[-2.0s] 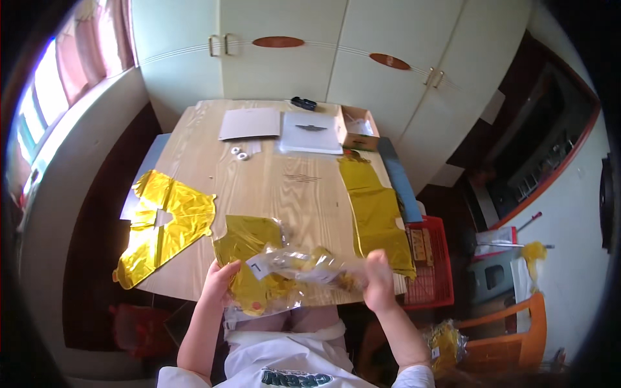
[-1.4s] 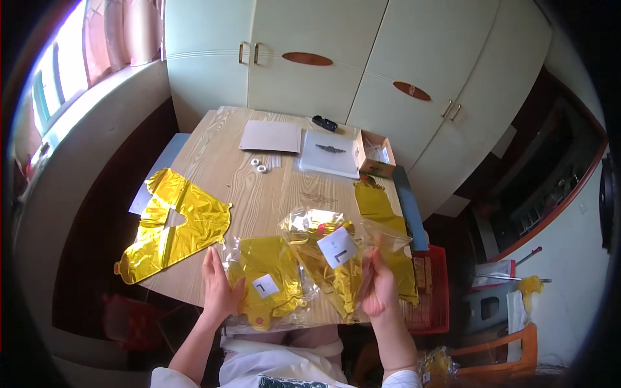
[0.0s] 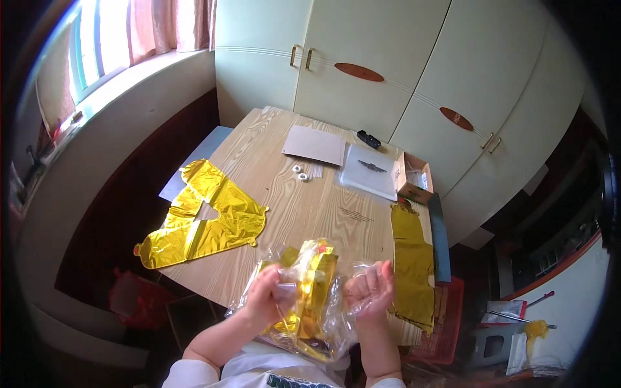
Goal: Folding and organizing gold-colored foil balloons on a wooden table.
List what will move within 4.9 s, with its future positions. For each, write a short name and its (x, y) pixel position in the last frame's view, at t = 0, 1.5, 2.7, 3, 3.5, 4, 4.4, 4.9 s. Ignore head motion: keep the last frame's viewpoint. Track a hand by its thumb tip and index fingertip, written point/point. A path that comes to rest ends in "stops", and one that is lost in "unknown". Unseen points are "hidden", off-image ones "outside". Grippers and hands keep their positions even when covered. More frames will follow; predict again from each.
clear plastic bag with white label: (315, 303) (295, 299) (360, 278) stops
stack of gold L-shaped foil balloons: (312, 299) (299, 302) (237, 227) (288, 266) (277, 265) (271, 257) (270, 234) (243, 212)
left hand: (271, 272)/(274, 278) (283, 283)/(284, 267) (203, 238)/(205, 223) (253, 259)/(266, 246) (218, 258)/(244, 245) (237, 253)/(253, 241) (233, 232)/(255, 220) (174, 177)/(187, 166)
right hand: (379, 265)/(371, 289) (296, 275)/(306, 267) (379, 251)/(396, 238) (306, 255)/(301, 236) (315, 250)/(308, 232) (319, 260)/(318, 237) (331, 248)/(340, 243) (367, 254)/(360, 254)

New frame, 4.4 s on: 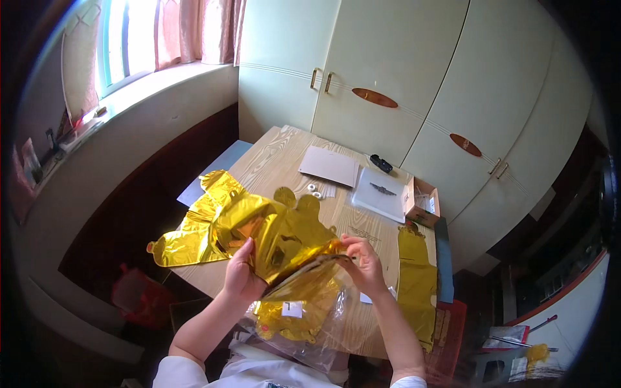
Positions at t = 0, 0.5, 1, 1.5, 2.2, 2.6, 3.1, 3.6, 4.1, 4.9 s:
stack of gold L-shaped foil balloons: (283, 242) (261, 219) (292, 197) (336, 149) (337, 134) (342, 170) (353, 152) (304, 172) (284, 212) (285, 200)
left hand: (249, 238)/(270, 229) (197, 182)/(210, 173) (227, 142)/(232, 146) (284, 194)/(286, 201) (362, 177)/(325, 121) (341, 147)/(330, 149) (353, 131)/(341, 138) (292, 126)/(298, 128) (267, 171)/(270, 173) (272, 175)/(268, 170)
right hand: (339, 260)/(347, 256) (372, 265)/(365, 264) (360, 203)/(357, 196) (367, 70)/(361, 67) (378, 71)/(375, 79) (379, 76)/(374, 83) (411, 121)/(397, 117) (349, 223)/(340, 216) (325, 219)/(331, 214) (329, 215)/(338, 205)

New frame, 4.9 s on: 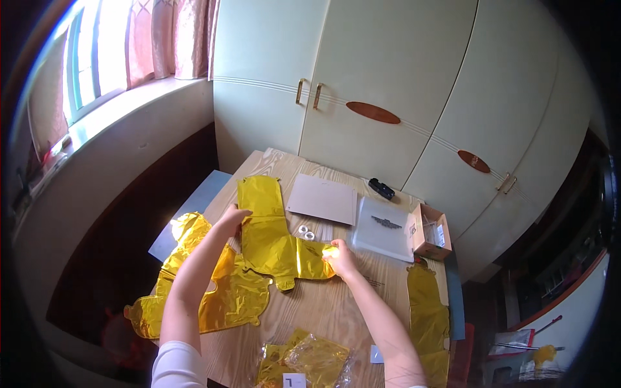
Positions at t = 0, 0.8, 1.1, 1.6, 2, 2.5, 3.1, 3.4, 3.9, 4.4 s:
left hand: (255, 213)/(250, 206) (244, 225)/(240, 209) (253, 222)/(248, 205) (246, 206)/(240, 193) (236, 210)/(235, 196) (244, 230)/(242, 218) (238, 224)/(239, 209) (242, 222)/(232, 206) (255, 223)/(243, 220) (250, 218)/(238, 218)
right hand: (325, 258)/(334, 245) (320, 258)/(327, 246) (328, 251)/(331, 241) (330, 251)/(331, 241) (277, 275)/(276, 262) (267, 271)/(263, 263) (272, 274)/(266, 266) (271, 282)/(267, 269) (276, 282)/(270, 270) (279, 280)/(270, 270)

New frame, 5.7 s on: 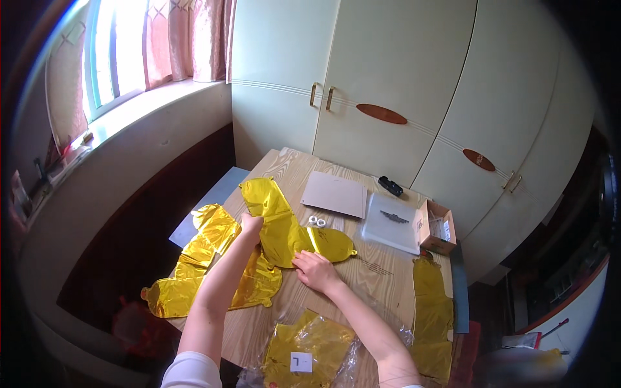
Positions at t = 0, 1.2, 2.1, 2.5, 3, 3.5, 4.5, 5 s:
clear plastic bag with white label: (390, 328) (390, 328) (390, 328) (390, 328) (376, 335) (300, 370) hidden hidden
left hand: (262, 218)/(256, 215) (263, 219)/(258, 209) (227, 304)/(219, 280) (224, 312)/(218, 289) (281, 362)/(284, 334) outside/(287, 349) (205, 357)/(202, 357) (217, 355)/(218, 354)
right hand: (297, 271)/(295, 260) (291, 270)/(290, 253) (276, 293)/(272, 278) (279, 296)/(277, 280) (331, 387)/(343, 353) outside outside outside

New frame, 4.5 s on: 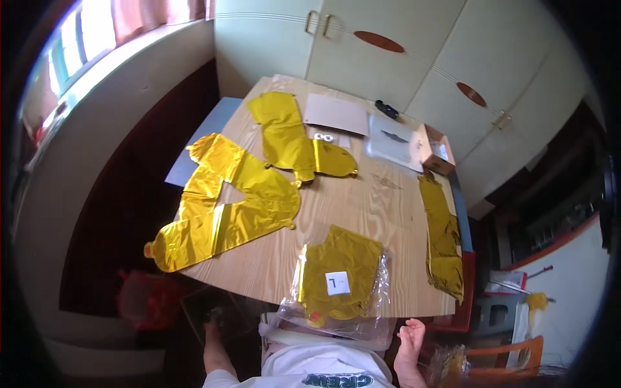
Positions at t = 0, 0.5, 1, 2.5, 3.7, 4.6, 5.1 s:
labeled plastic bag packed with gold balloons: (340, 278) (340, 278) (356, 319) hidden hidden hidden hidden
gold A-shaped foil balloon: (236, 204) (236, 204) (236, 204) (236, 204) (236, 204) (233, 188) (198, 166)
left hand: (214, 310)/(211, 311) (228, 304)/(228, 303) (323, 342)/(328, 328) outside (272, 234)/(259, 202) (232, 201)/(232, 205) (166, 157)/(164, 160)
right hand: (401, 330)/(409, 321) (365, 322)/(353, 321) (390, 361)/(379, 352) (455, 334)/(467, 331) (280, 223)/(279, 206) stops

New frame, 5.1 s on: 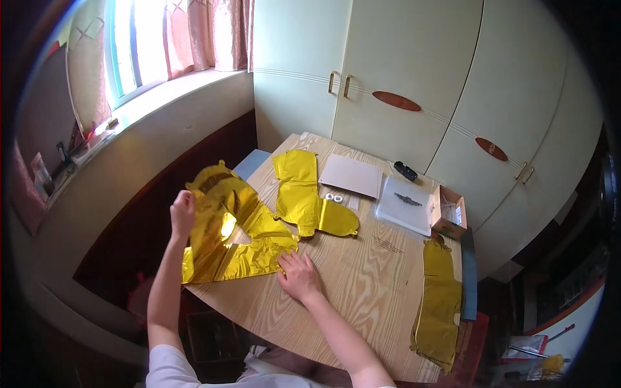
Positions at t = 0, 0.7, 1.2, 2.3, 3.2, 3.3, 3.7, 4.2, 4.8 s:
gold A-shaped foil balloon: (215, 209) (186, 185) (167, 158) (275, 272) (332, 314) (331, 313) (335, 317) (352, 306) (352, 306)
flat clear plastic sleeve with printed text: (387, 244) (387, 244) (387, 244) (387, 244) (387, 244) (385, 249) (412, 220) (403, 203) (408, 203)
left hand: (193, 195)/(191, 197) (153, 140)/(148, 144) (127, 119)/(123, 122) (312, 237)/(310, 219) (323, 322)/(332, 296) (323, 322)/(333, 296) (330, 325)/(343, 302) (343, 315)/(356, 293) (345, 315)/(358, 292)

